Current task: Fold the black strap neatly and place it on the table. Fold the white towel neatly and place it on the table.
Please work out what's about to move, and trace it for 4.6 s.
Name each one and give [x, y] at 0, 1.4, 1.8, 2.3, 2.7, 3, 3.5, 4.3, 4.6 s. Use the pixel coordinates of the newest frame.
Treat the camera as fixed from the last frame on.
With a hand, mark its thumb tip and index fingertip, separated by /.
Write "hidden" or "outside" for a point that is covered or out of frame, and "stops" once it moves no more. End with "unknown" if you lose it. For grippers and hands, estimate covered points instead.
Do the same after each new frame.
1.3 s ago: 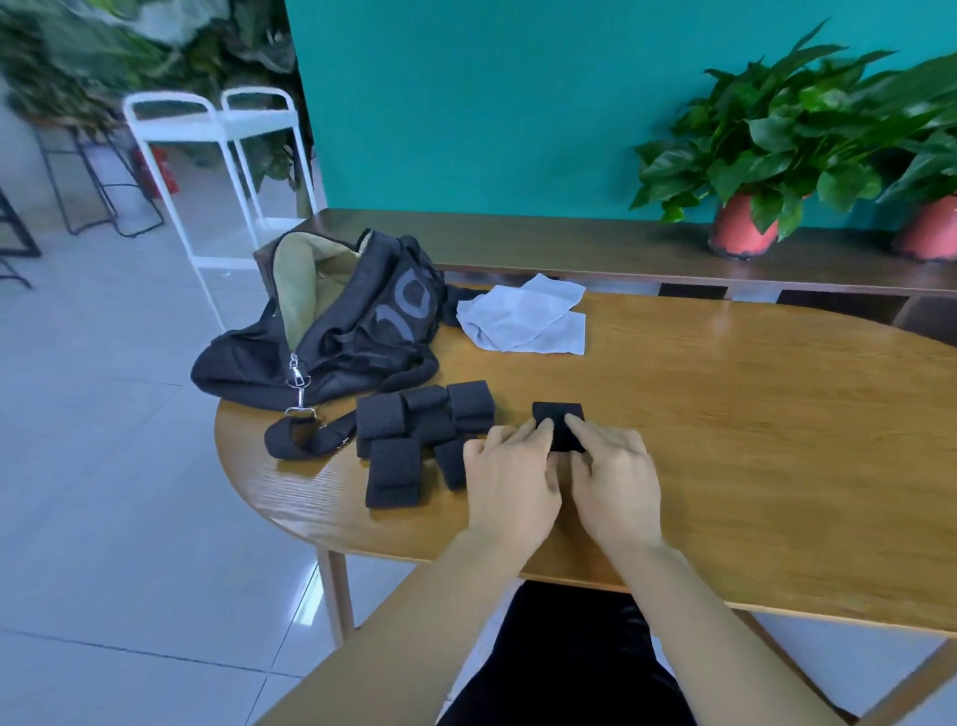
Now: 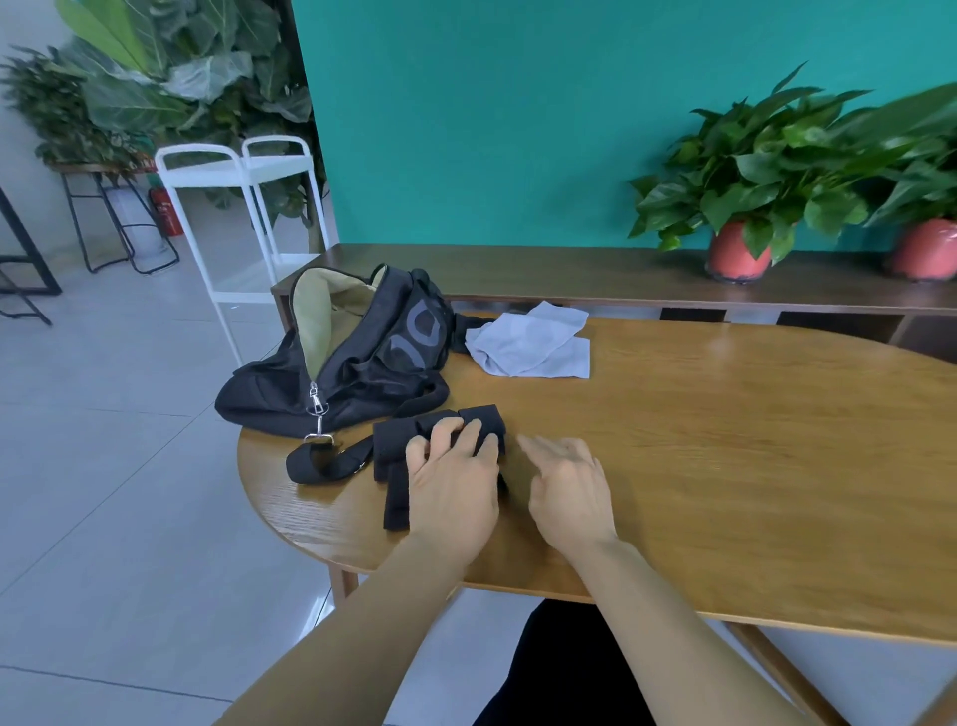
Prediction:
white towel-like fabric sleeve: [531, 337] [565, 325] [586, 333] [595, 340] [654, 397] [684, 424] [675, 472] [671, 480] [669, 465]
white towel-like fabric sleeve: [556, 359] [556, 359] [625, 354] [629, 365] [579, 375] [591, 380] [617, 389] [617, 386] [620, 381]
left hand: [480, 486]/[483, 457] [557, 405]/[570, 389] [569, 409]/[576, 404] [575, 416]/[564, 390] [574, 421]/[563, 396] [590, 424]/[582, 401] [586, 437]/[584, 421] [657, 514]/[636, 438] [654, 502]/[633, 430]
right hand: [552, 471]/[523, 428] [612, 393]/[615, 370] [623, 403]/[612, 388] [626, 414]/[617, 399] [705, 491]/[697, 474] [745, 510]/[727, 521] [673, 494]/[685, 526] [680, 424]/[676, 413] [674, 411]/[683, 391]

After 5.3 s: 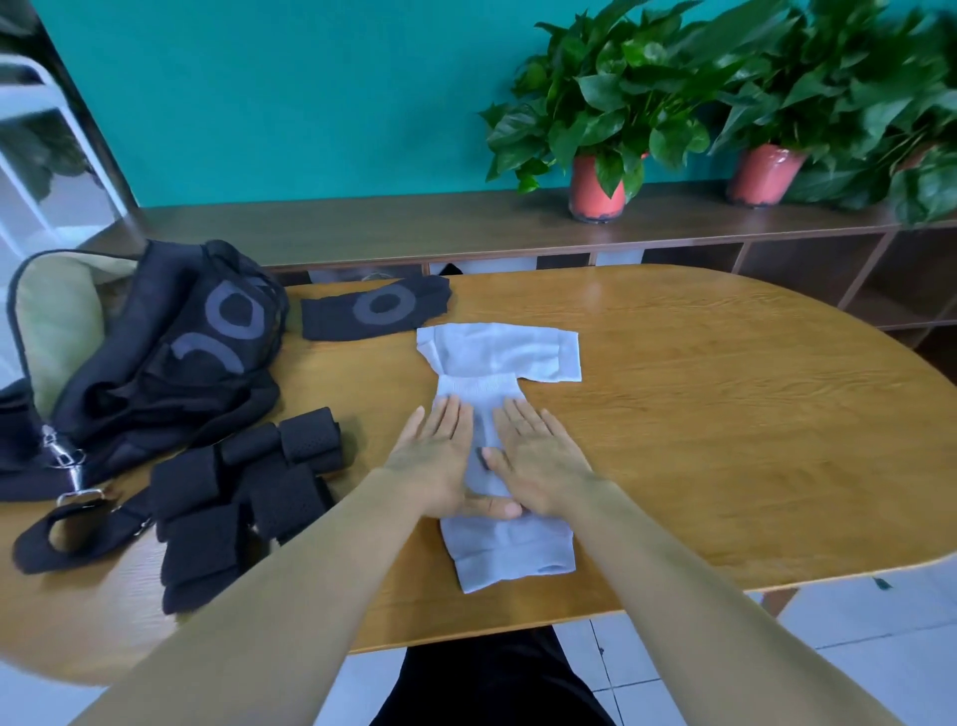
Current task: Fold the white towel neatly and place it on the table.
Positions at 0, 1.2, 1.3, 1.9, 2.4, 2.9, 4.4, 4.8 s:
white towel-like fabric sleeve: [495, 479] [494, 489] [491, 483] [482, 498] [479, 511] [480, 495] [500, 481] [486, 470]
left hand: [520, 508]/[468, 399] [503, 463]/[467, 416] [513, 496]/[477, 444] [523, 589]/[482, 503] [476, 602]/[450, 593] [450, 521]/[430, 495] [478, 513]/[455, 445] [571, 537]/[519, 465]
right hand: [486, 443]/[499, 399] [516, 469]/[524, 412] [513, 512]/[506, 438] [508, 551]/[517, 502] [543, 582]/[540, 568] [538, 531]/[541, 484] [534, 517]/[528, 485] [559, 473]/[526, 434]

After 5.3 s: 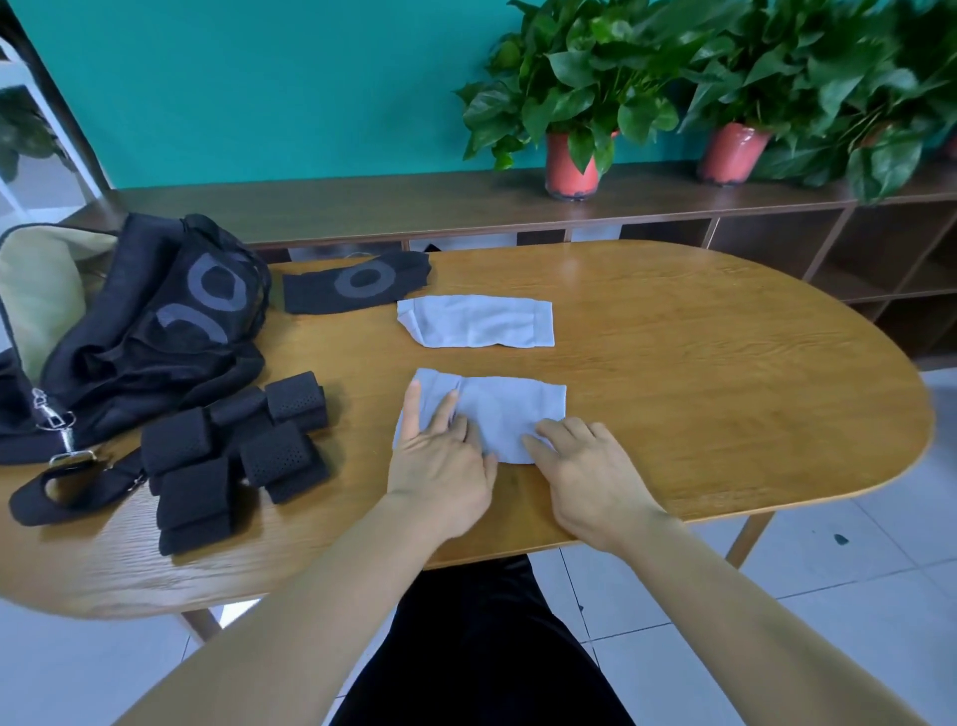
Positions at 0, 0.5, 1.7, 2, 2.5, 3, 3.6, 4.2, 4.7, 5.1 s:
white towel-like fabric sleeve: [486, 416] [481, 420] [464, 479] [463, 462] [463, 457] [461, 455] [457, 498] [448, 471] [449, 464] [451, 464]
left hand: [495, 440]/[470, 414] [507, 479]/[490, 451] [451, 550]/[437, 524] [436, 474]/[396, 501] [431, 476]/[418, 423] [461, 525]/[444, 470] [437, 548]/[430, 547] [403, 451]/[408, 454] [392, 436]/[383, 465] [393, 430]/[389, 405]
right hand: [572, 475]/[545, 463] [572, 442]/[540, 413] [528, 538]/[509, 508] [508, 482]/[509, 437] [515, 488]/[508, 455] [476, 524]/[485, 476] [520, 543]/[511, 543] [489, 440]/[484, 437] [487, 426]/[498, 414] [506, 425]/[502, 416]

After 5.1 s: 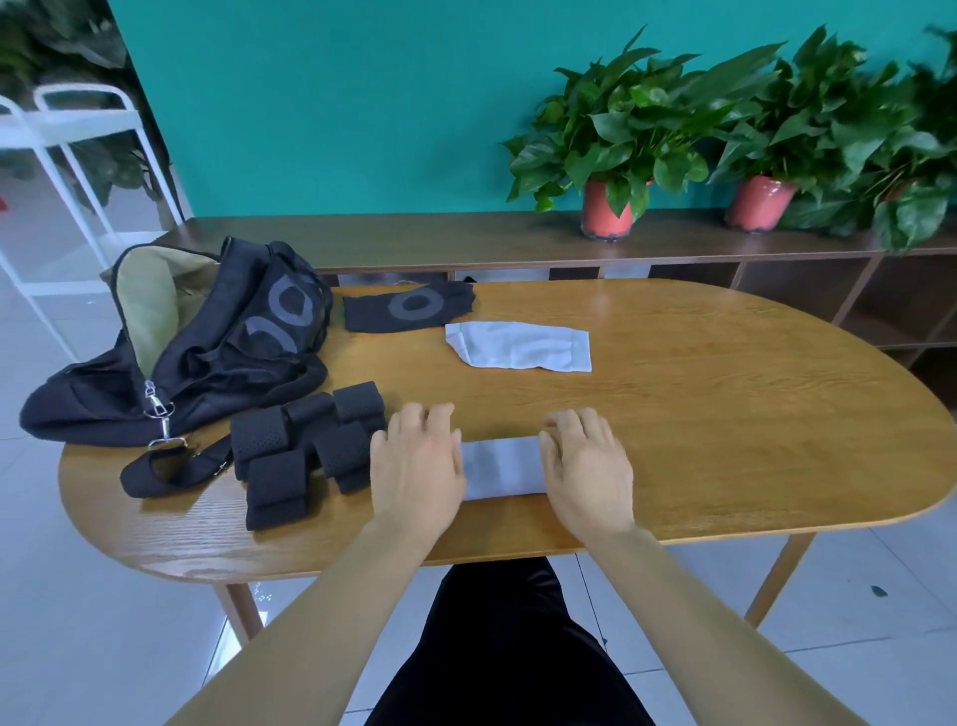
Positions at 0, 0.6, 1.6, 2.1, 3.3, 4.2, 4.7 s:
white towel-like fabric sleeve: [502, 467] [554, 441] [663, 356] [670, 364] stops
white towel-like fabric sleeve: [519, 346] [519, 346] [519, 346] [521, 343] [510, 410] [506, 445] [506, 441]
left hand: [451, 434]/[447, 412] [509, 456]/[542, 420] [609, 367]/[650, 333] [521, 370]/[545, 332] [506, 437]/[492, 398] [502, 390]/[482, 357] [505, 397]/[478, 357]
right hand: [553, 436]/[548, 427] [591, 474]/[570, 457] [673, 404]/[681, 393] [583, 381]/[571, 370] [523, 443]/[543, 407] [499, 384]/[509, 358] [508, 386]/[525, 359]

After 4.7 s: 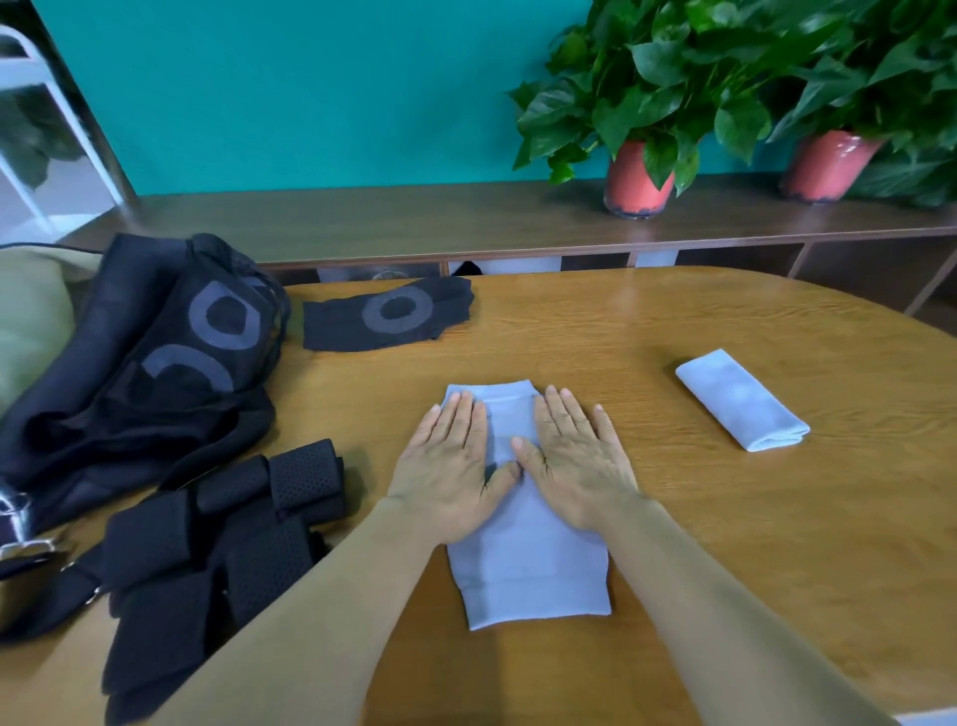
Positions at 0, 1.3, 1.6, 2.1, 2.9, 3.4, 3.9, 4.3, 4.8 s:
white towel-like fabric sleeve: [516, 501] [517, 600] [513, 581] [514, 556] [515, 550] [532, 542] [511, 523] [527, 519] [544, 527]
left hand: [514, 455]/[477, 393] outside/[486, 701] [481, 653]/[406, 693] [480, 590]/[408, 638] [495, 684]/[464, 602] [469, 563]/[465, 498] [604, 648]/[544, 511] [546, 540]/[530, 537] [495, 547]/[540, 492]
right hand: [519, 436]/[541, 392] outside/[568, 714] [565, 636]/[638, 691] [539, 614]/[600, 649] [537, 678]/[537, 586] outside/[502, 635] [607, 533]/[575, 481] [619, 607]/[612, 589] [620, 621]/[600, 591]

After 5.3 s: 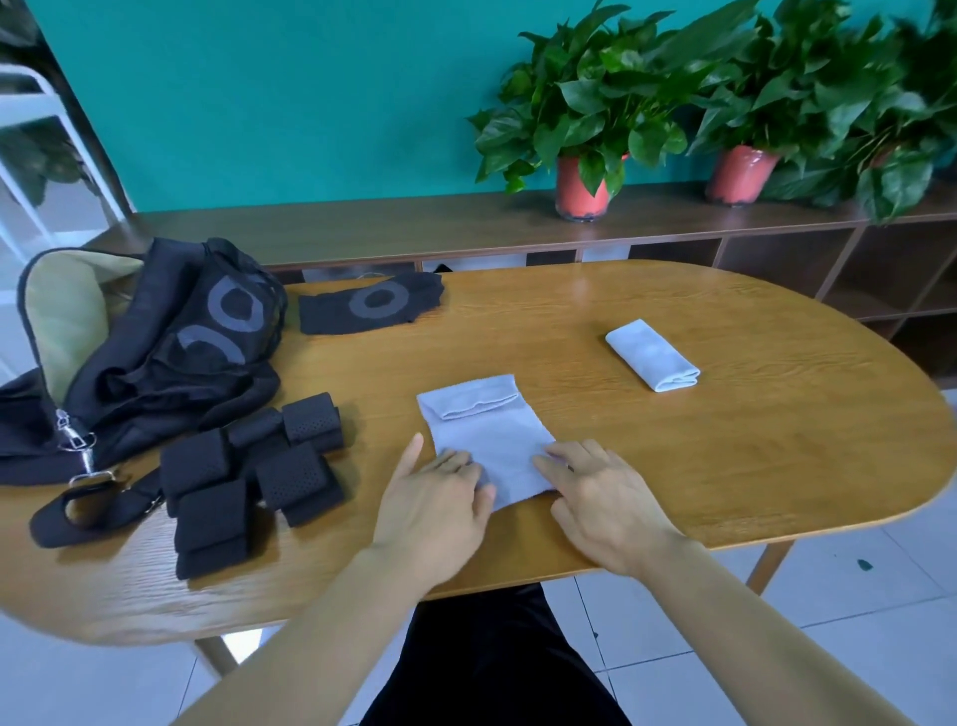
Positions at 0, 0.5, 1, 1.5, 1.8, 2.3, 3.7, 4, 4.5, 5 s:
white towel-like fabric sleeve: [489, 440] [488, 470] [482, 492] [481, 481] [480, 479] [477, 478] [465, 498] [464, 490] stops
left hand: [487, 470]/[482, 473] [492, 599]/[477, 500] [459, 528]/[420, 554] [441, 477]/[415, 517] [448, 474]/[424, 494] [493, 565]/[492, 478] [404, 490]/[389, 516] [398, 478]/[396, 492] [403, 468]/[393, 485] [432, 500]/[420, 455]
right hand: [564, 494]/[544, 473] [511, 602]/[512, 507] [543, 524]/[534, 490] [530, 473]/[538, 446] [532, 472]/[547, 464] [503, 533]/[511, 494] [525, 479]/[522, 470] [513, 455]/[519, 456] [518, 457]/[523, 462] [477, 512]/[467, 461]

